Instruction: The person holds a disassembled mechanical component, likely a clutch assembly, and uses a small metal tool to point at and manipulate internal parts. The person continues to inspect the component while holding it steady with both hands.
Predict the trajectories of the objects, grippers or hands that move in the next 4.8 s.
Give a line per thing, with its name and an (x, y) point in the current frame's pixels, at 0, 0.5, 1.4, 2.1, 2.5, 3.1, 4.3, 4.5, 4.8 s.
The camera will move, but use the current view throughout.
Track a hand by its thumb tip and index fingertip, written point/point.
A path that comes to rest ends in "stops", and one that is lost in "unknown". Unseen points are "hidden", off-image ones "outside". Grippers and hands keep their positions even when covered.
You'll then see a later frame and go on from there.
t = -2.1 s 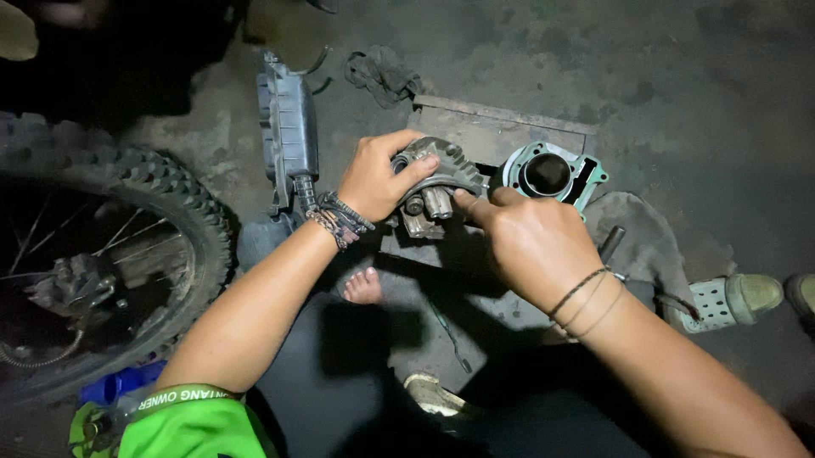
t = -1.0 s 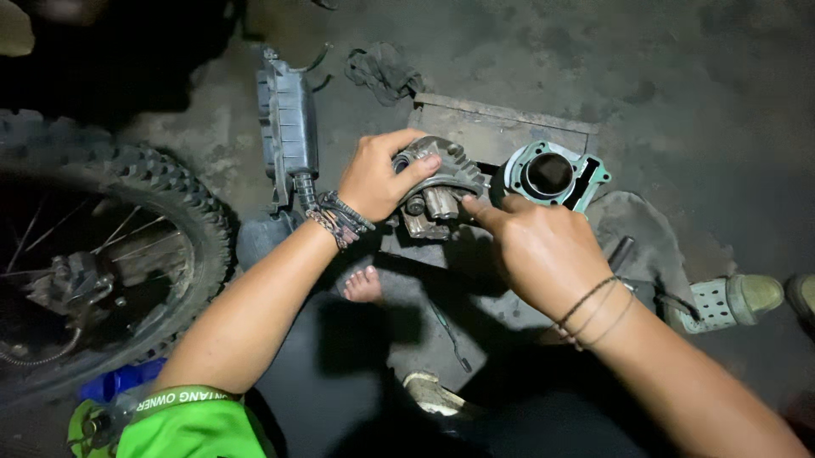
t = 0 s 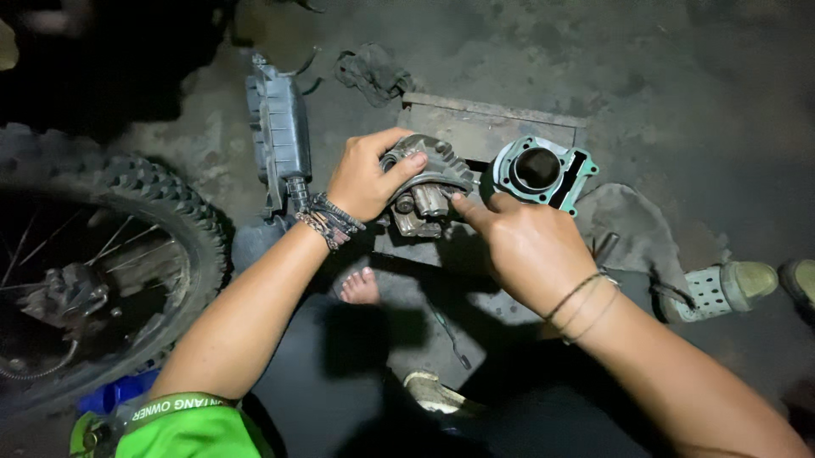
T-handle metal tool: (605, 251) (615, 231) (623, 214) (625, 212) (589, 248) (540, 295) (537, 308) (522, 311) (524, 312)
right hand: (494, 227)/(464, 209) (506, 224)/(467, 206) (510, 222)/(475, 207) (516, 216)/(482, 206) (510, 229)/(471, 211) (491, 235)/(463, 208) (497, 251)/(482, 225) (491, 253)/(473, 219) (491, 251)/(474, 221)

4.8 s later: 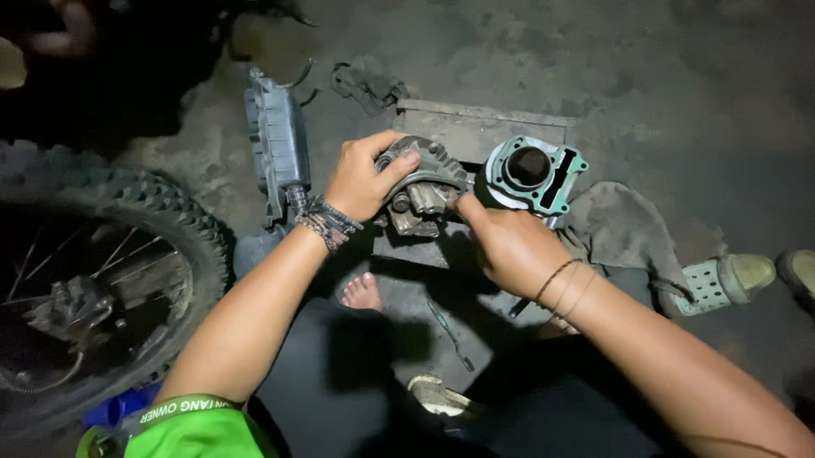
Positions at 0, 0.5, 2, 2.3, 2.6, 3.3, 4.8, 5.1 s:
T-handle metal tool: (520, 307) (531, 315) (525, 332) (538, 331) (536, 329) (530, 327) (538, 312) (538, 317)
right hand: (485, 249)/(467, 220) (491, 252)/(474, 226) (478, 252)/(468, 224) (477, 253)/(464, 224) (475, 246)/(457, 218) (471, 240)/(449, 212) (462, 218)/(443, 196) (469, 230)/(443, 205)

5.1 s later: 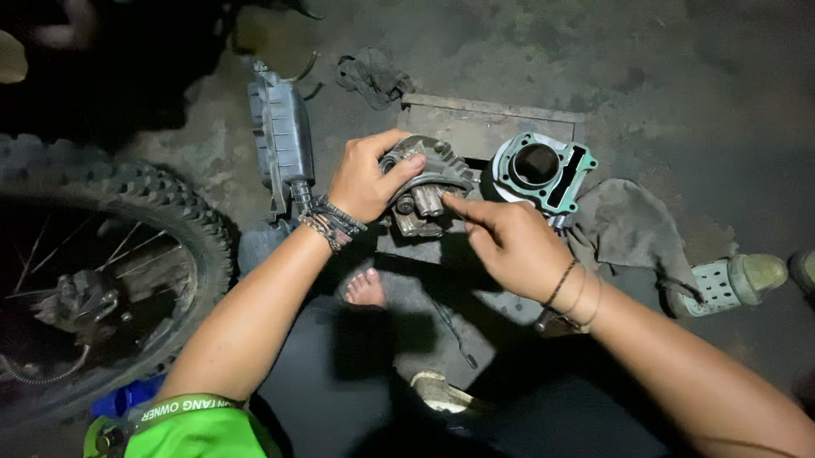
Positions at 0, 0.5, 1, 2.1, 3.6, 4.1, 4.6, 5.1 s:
T-handle metal tool: (545, 318) (543, 313) (555, 304) (555, 305) (562, 308) (556, 309) (551, 303) (548, 302)

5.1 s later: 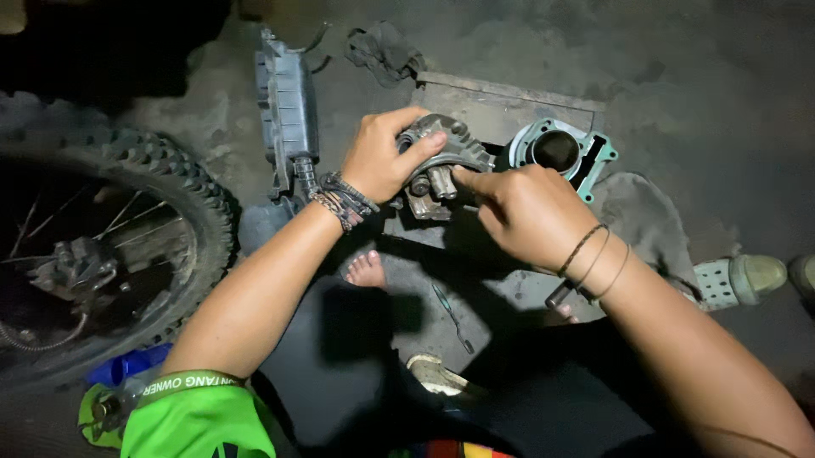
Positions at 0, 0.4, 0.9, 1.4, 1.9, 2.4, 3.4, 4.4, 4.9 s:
T-handle metal tool: (559, 294) (575, 295) (571, 297) (565, 295) (556, 293) (567, 290) (576, 286) (571, 305) (556, 309)
right hand: (489, 209)/(463, 182) (493, 212)/(464, 188) (489, 214)/(459, 189) (487, 212)/(461, 186) (483, 211)/(461, 185) (487, 202)/(461, 181) (486, 201)/(458, 180) (487, 220)/(466, 199) (496, 221)/(471, 191)

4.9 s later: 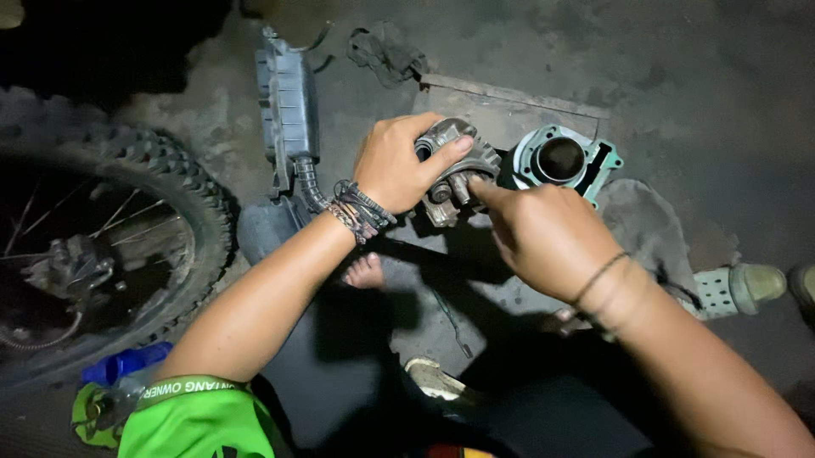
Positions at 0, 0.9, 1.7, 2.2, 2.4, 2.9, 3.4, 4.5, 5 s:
T-handle metal tool: (560, 318) (573, 314) (571, 323) (582, 311) (574, 309) (577, 315) (582, 321) (577, 310) (581, 312)
left hand: (465, 142)/(453, 134) (460, 140)/(446, 132) (461, 145)/(449, 133) (448, 150)/(446, 131) stops

